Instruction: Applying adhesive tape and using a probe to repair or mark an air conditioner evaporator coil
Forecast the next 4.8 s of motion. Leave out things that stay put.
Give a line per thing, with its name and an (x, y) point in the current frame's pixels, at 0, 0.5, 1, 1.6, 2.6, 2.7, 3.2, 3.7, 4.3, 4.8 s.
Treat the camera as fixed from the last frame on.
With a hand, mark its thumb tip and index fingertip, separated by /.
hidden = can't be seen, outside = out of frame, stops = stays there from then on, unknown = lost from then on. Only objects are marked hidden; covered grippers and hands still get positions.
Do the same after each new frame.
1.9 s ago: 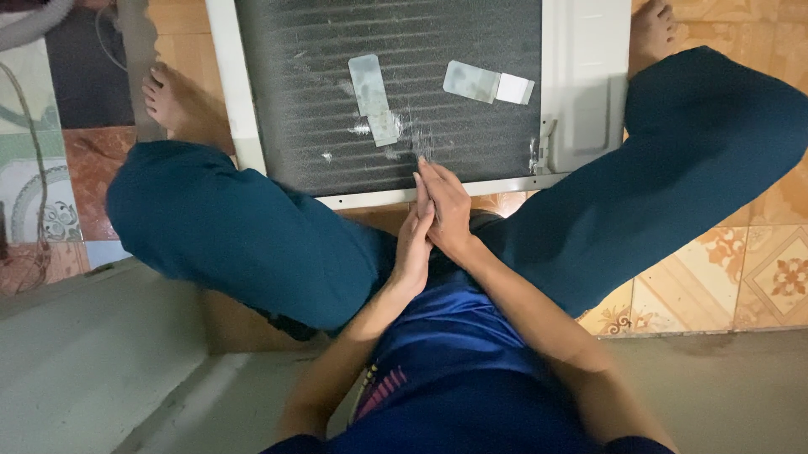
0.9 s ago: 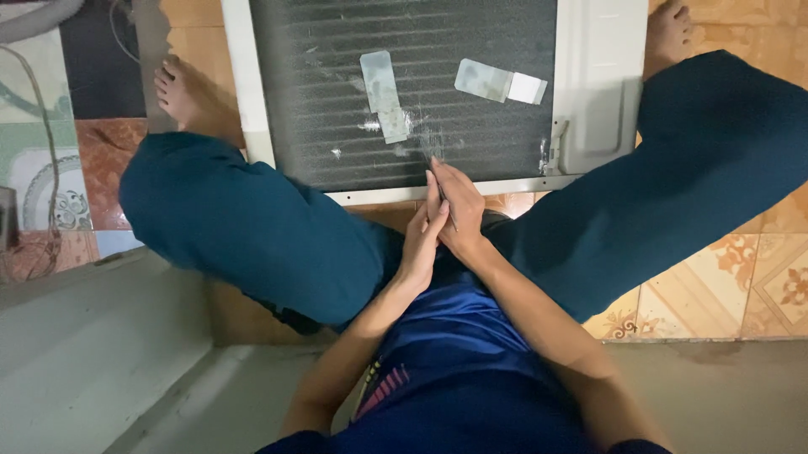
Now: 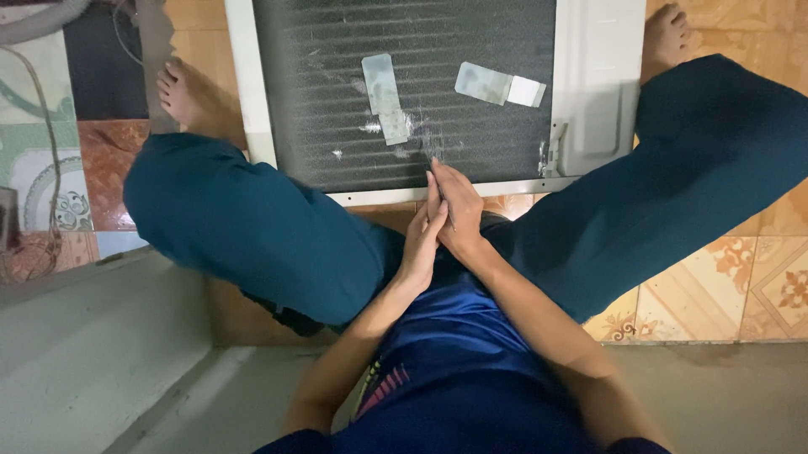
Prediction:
metal tweezers: (442, 197) (436, 191) (437, 189) (439, 187) (441, 186) (441, 187) (441, 186) (438, 185) stops
left hand: (448, 205)/(445, 187) (445, 197)/(437, 182) (442, 199)/(437, 181) (444, 204)/(439, 185) (446, 201)/(442, 184) (447, 202)/(443, 183) (446, 202)/(444, 185) (444, 197)/(440, 179) (443, 194)/(440, 174) (444, 194)/(431, 176)
right hand: (424, 192)/(431, 160) (422, 185)/(426, 155) (423, 181)/(428, 150) (424, 181)/(430, 150) (426, 183)/(431, 145) stops

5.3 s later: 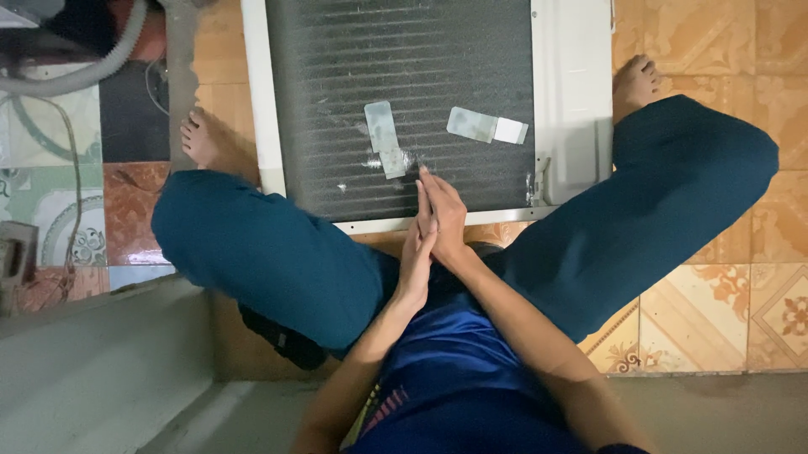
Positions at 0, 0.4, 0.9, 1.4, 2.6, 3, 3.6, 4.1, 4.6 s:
right hand: (414, 200)/(419, 170) (416, 198)/(424, 166) (416, 193)/(424, 162) (416, 194)/(423, 164) (417, 191)/(423, 164) (416, 193)/(425, 163) (413, 194)/(426, 163) (419, 184)/(425, 165) (414, 201)/(417, 178)

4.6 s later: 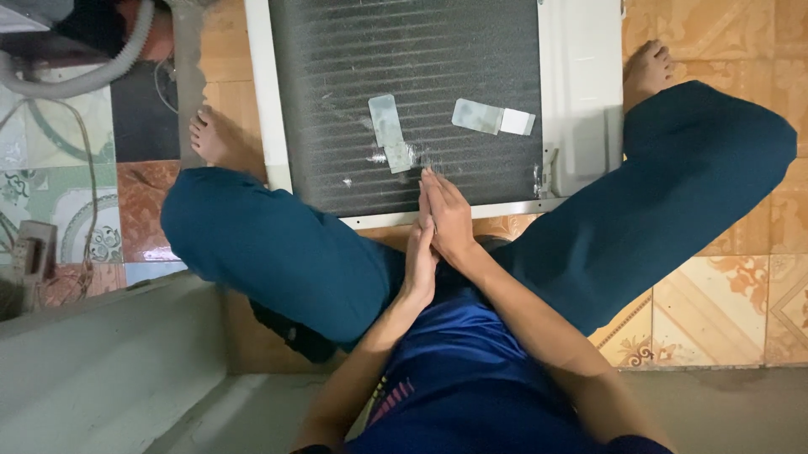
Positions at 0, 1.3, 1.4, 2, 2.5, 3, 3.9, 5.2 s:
metal tweezers: (431, 208) (435, 216) (437, 217) (468, 215) (468, 208) (465, 206) (462, 201) (462, 174)
pale grey-green tape strip: (389, 132) (389, 132) (389, 132) (389, 132) (389, 132) (413, 142) (409, 145) (385, 99)
left hand: (432, 216)/(436, 206) (425, 216)/(415, 202) (431, 220)/(410, 201) (413, 161)/(408, 88) (412, 172)/(383, 113) (421, 163)/(411, 94) (419, 161)/(410, 87) (419, 114)/(411, 77)
right hand: (418, 198)/(420, 174) (427, 203)/(425, 182) (430, 204)/(429, 182) (454, 199)/(449, 183) (454, 191)/(448, 179) (448, 192)/(450, 181) (447, 189)/(451, 180) (446, 172)/(454, 155)

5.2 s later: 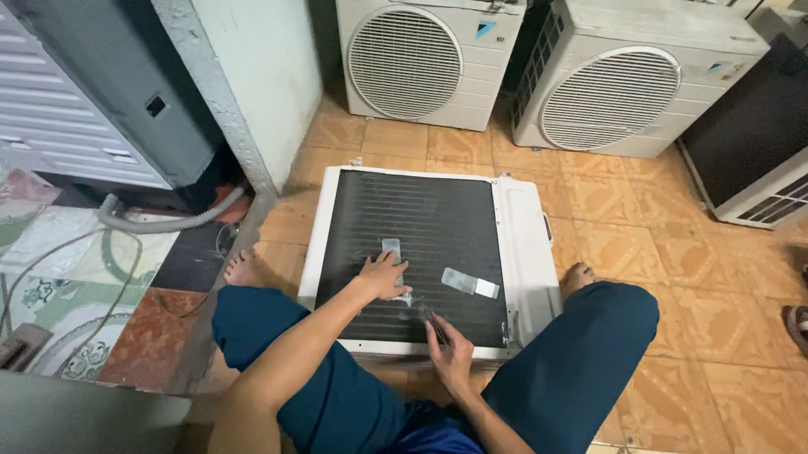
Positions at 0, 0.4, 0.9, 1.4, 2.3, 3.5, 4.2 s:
metal tweezers: (439, 332) (445, 339) (448, 333) (452, 317) (464, 291) (422, 256) (420, 259)
left hand: (408, 289)/(405, 264) (407, 288)/(404, 261) (432, 297)/(435, 294) (427, 294)/(423, 288) (364, 197)/(428, 214) (409, 229)/(409, 224) (405, 223)/(407, 222)
right hand: (427, 328)/(433, 315) (428, 326)/(432, 317) (434, 322)/(439, 312) (454, 323)/(455, 307) (458, 303)/(447, 305) (432, 293)/(430, 311) (443, 293)/(428, 308)

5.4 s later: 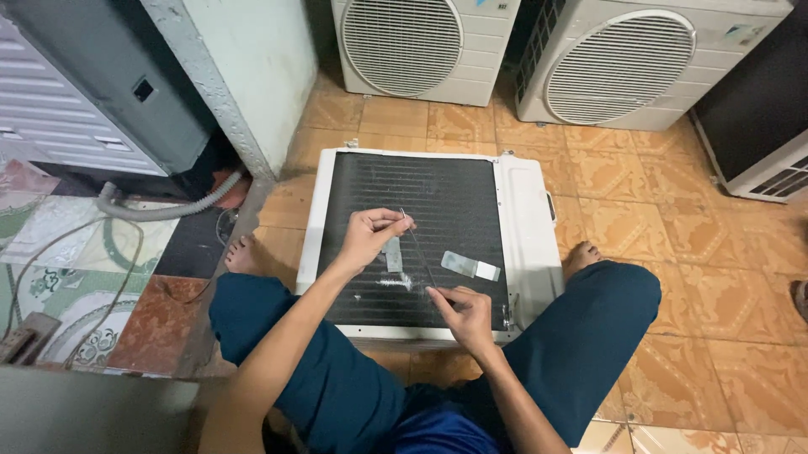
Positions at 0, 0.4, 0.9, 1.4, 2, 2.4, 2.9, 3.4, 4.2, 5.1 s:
metal tweezers: (422, 255) (422, 253) (422, 251) (419, 252) (422, 256) (425, 253) (422, 256) (423, 260) (424, 261) (447, 278)
left hand: (411, 223)/(408, 218) (409, 220)/(411, 216) (409, 220)/(411, 214) (411, 219)/(411, 214) (410, 220)/(409, 218) (408, 219)/(407, 215) (413, 225)/(411, 221) (413, 229)/(408, 223) (412, 227)/(410, 223) (421, 262)/(416, 256)
right hand: (431, 295)/(432, 295) (435, 292)/(435, 292) (442, 286)/(430, 301) (434, 293)/(429, 301) (438, 291)/(426, 303) (451, 282)/(434, 296) (432, 296)/(430, 299) (428, 299)/(431, 298) (441, 293)/(431, 303) (470, 282)/(464, 300)

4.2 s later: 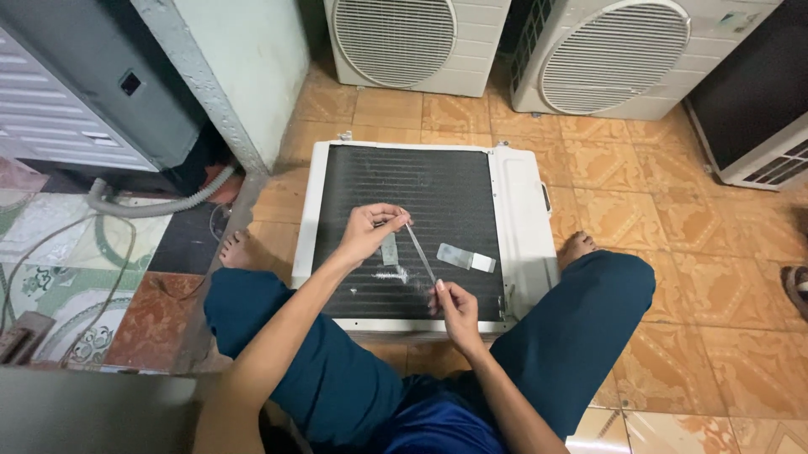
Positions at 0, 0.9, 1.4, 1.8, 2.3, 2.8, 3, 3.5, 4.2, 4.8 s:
metal tweezers: (420, 252) (443, 270) (460, 297) (456, 299) (447, 324) (426, 340) (425, 340) (425, 335) (418, 336) (419, 342)
pale grey-green tape strip: (389, 248) (389, 248) (389, 248) (389, 248) (387, 236) (364, 220) (360, 213) (361, 205) (364, 201) (368, 200)
left hand: (408, 218)/(405, 215) (417, 254)/(413, 248) (424, 276)/(422, 270) (425, 270)/(421, 273) (389, 261)/(385, 254) (390, 275)/(385, 264) stops
right hand: (438, 284)/(428, 294) (467, 273)/(460, 291) (449, 278)/(439, 294) (443, 284)/(433, 296) (431, 304)/(436, 326) (418, 325)/(423, 332) stops

